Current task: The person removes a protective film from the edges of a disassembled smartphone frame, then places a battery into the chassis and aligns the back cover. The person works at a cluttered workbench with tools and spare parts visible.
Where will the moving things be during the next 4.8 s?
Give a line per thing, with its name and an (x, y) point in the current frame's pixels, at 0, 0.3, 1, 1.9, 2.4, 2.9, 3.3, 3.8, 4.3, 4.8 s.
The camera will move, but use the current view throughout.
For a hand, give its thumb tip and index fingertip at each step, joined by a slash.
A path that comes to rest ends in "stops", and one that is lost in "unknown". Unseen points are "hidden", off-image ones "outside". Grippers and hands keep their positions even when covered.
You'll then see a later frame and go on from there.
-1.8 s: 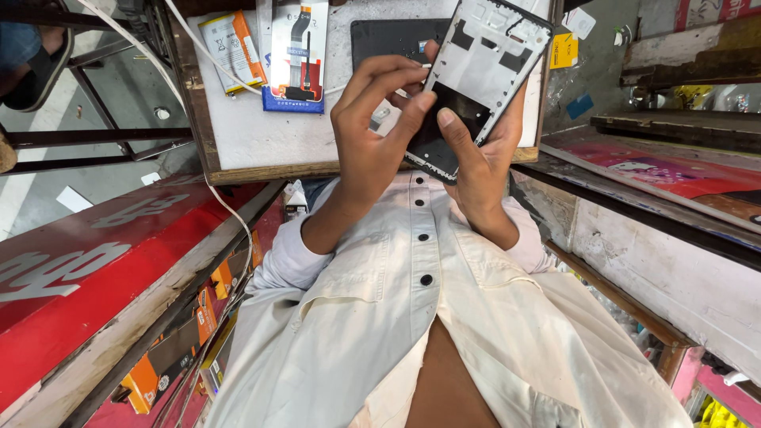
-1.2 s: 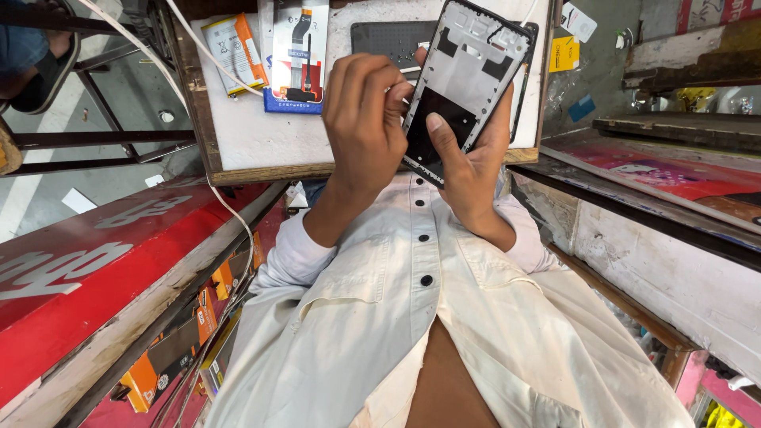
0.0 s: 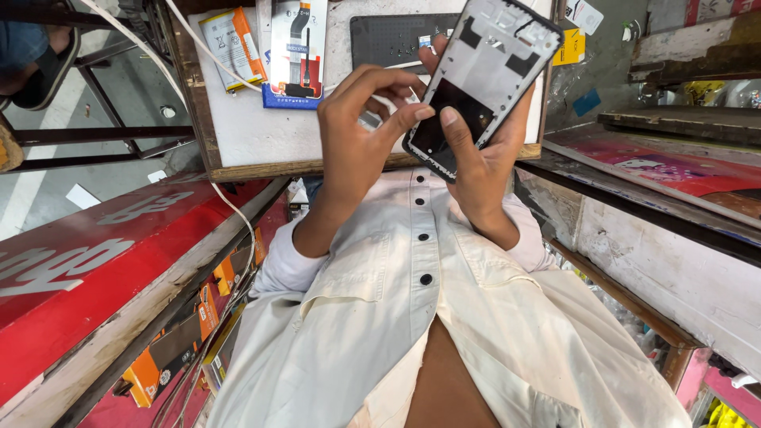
smartphone chassis frame: (479, 86) (473, 87) (489, 77) (456, 87) (458, 90) (482, 72) (488, 72) (461, 90) (460, 96) (459, 101)
left hand: (426, 111)/(411, 91) (425, 92)/(421, 84) (422, 127)/(403, 129) (407, 96)/(410, 44) (406, 105)/(399, 56) (416, 107)/(406, 42) (419, 93)/(407, 29) (419, 38)/outside (417, 47)/(407, 2) (421, 45)/(417, 18)
right hand: (444, 109)/(505, 48) (440, 115)/(498, 64) (453, 101)/(516, 37) (431, 115)/(469, 57) (432, 116)/(466, 52) (452, 99)/(493, 27) (451, 100)/(498, 26) (432, 118)/(465, 61) (432, 129)/(469, 68) (434, 130)/(467, 75)

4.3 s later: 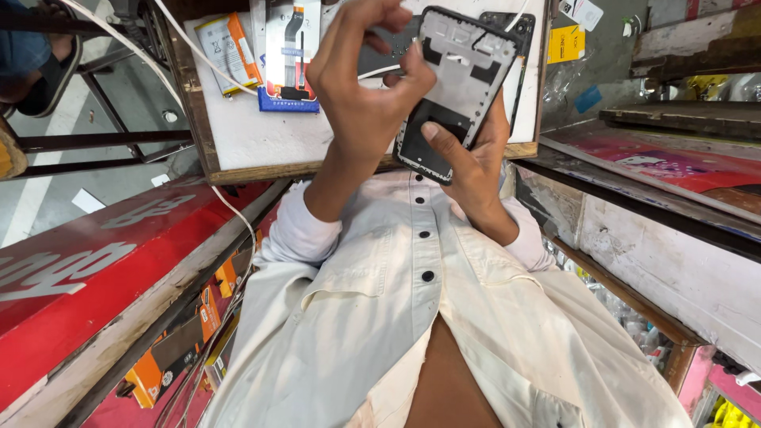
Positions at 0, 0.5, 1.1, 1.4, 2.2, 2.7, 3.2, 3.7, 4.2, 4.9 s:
smartphone chassis frame: (455, 96) (455, 101) (460, 93) (448, 94) (476, 78) (483, 75) (512, 66) (566, 70) (517, 88) (466, 117)
left hand: (410, 48)/(398, 4) (415, 47)/(409, 20) (417, 49)/(410, 36) (410, 41)/(405, 24) (422, 87)/(414, 82) (422, 93)/(414, 88) (437, 109)/(428, 101) (395, 125)/(390, 116) (378, 116)/(376, 107) (508, 145)/(510, 127)
right hand: (428, 129)/(464, 68) (430, 130)/(462, 75) (432, 123)/(462, 81) (427, 123)/(452, 76) (444, 115)/(476, 55) (447, 118)/(479, 55) (474, 104)/(525, 30) (509, 89)/(587, 27) (570, 87)/(516, 30) (530, 157)/(518, 85)

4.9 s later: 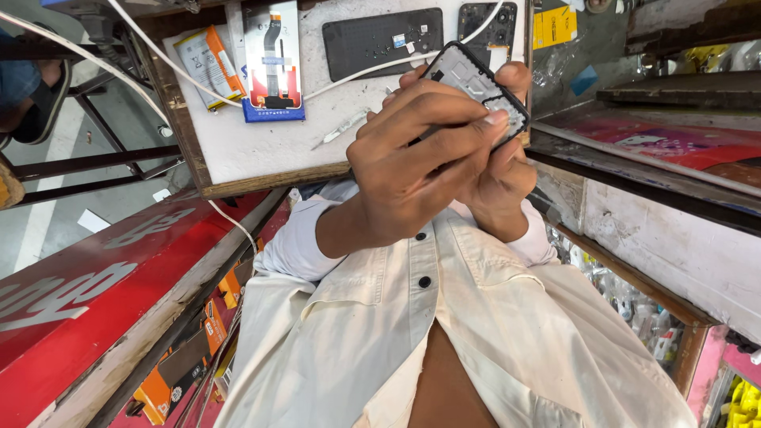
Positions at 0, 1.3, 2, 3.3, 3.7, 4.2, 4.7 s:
smartphone chassis frame: (452, 113) (451, 123) (437, 135) (432, 135) (445, 127) (413, 121) (403, 81)
left hand: (494, 139)/(493, 121) (472, 121)/(460, 104) (501, 159)/(466, 131) (504, 168)/(498, 152) (474, 126)/(461, 104) (455, 85)/(450, 72) (457, 92)/(457, 72)
right hand: (519, 149)/(503, 75) (507, 172)/(453, 72) (496, 180)/(449, 79) (495, 128)/(437, 71) (498, 174)/(449, 77) (451, 161)/(466, 65) (466, 100)/(483, 63)

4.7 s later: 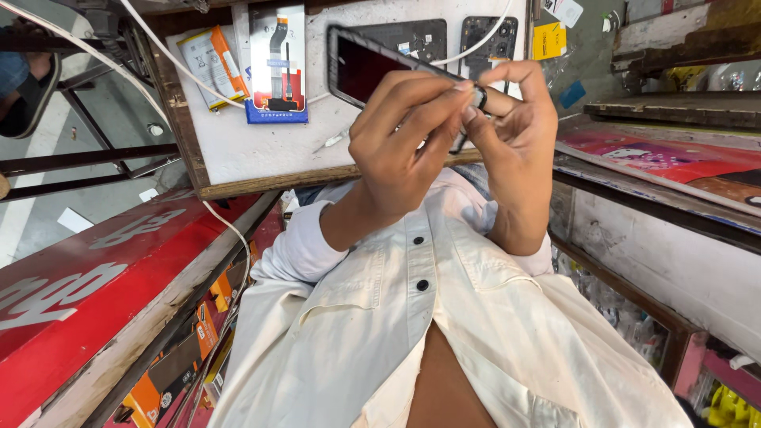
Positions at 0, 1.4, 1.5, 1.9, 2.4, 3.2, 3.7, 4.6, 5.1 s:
smartphone chassis frame: (407, 89) (370, 88) (371, 86) (365, 83) (374, 84) (381, 85) (377, 81) (353, 102) (356, 104)
left hand: (462, 102)/(464, 82) (454, 121)/(443, 111) (463, 129)/(450, 122) (430, 108)/(423, 95) (424, 103)/(414, 99) (409, 81)/(397, 85) (458, 134)/(451, 124) (448, 141)/(438, 136) (455, 147)/(451, 135)
right hand: (467, 109)/(485, 75) (456, 137)/(456, 89) (456, 136)/(458, 85) (453, 139)/(458, 85) (451, 138)/(465, 90) (461, 141)/(476, 94) (465, 141)/(474, 92) (438, 155)/(431, 91) (438, 152)/(433, 91)

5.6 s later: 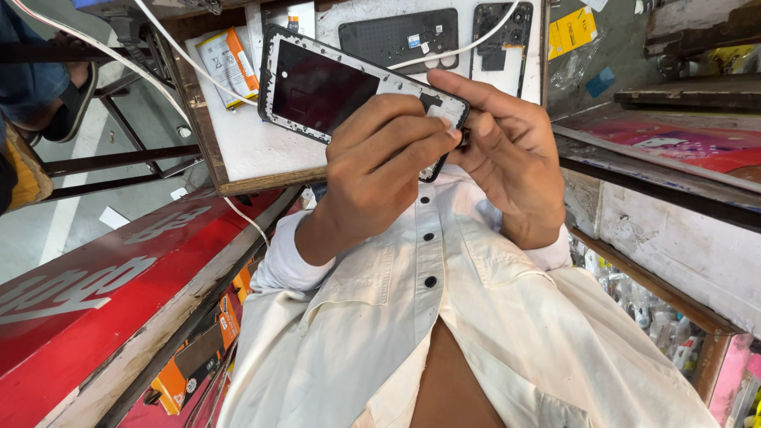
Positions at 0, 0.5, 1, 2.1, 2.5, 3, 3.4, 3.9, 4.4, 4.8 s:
smartphone chassis frame: (365, 101) (364, 101) (368, 101) (436, 131) (468, 131) (439, 193) (400, 152) (407, 158) (408, 155) (406, 151)
left hand: (435, 140)/(448, 129) (446, 159)/(443, 154) (445, 165)/(443, 158) (386, 98)/(392, 83) (402, 114)/(395, 108) (453, 156)/(441, 145) (342, 93)/(340, 91) (455, 149)/(462, 130) (463, 152)/(472, 127) (467, 134)/(469, 119)
right hand: (483, 120)/(443, 80) (475, 106)/(443, 82) (482, 97)/(452, 76) (499, 61)/(485, 51) (541, 80)/(480, 50) (485, 115)/(419, 130) (468, 159)/(427, 125) (459, 154)/(449, 117) (460, 155)/(453, 117) (461, 153)/(456, 115)

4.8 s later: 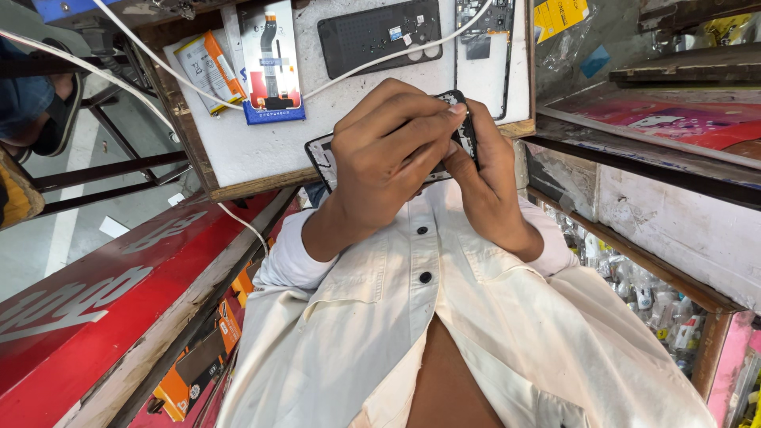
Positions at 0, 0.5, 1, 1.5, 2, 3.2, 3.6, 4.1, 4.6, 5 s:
smartphone chassis frame: (395, 146) (394, 142) (395, 139) (400, 137) (397, 142) (394, 141) (382, 122) (378, 123) (372, 130) (391, 121)
left hand: (453, 126)/(454, 111) (450, 128)/(456, 110) (452, 110)/(452, 96) (451, 100)/(447, 89) (461, 140)/(464, 120) (462, 125)/(460, 109) (463, 131)/(466, 109) (441, 113)/(435, 108) (424, 122)/(416, 117) (387, 105)/(374, 98)
right hand: (450, 144)/(443, 107) (448, 137)/(439, 102) (449, 134)/(441, 97) (452, 132)/(446, 93) (458, 136)/(449, 99) (457, 141)/(449, 99) (450, 142)/(454, 104) (433, 145)/(443, 90) (430, 144)/(438, 96) (447, 147)/(470, 101)

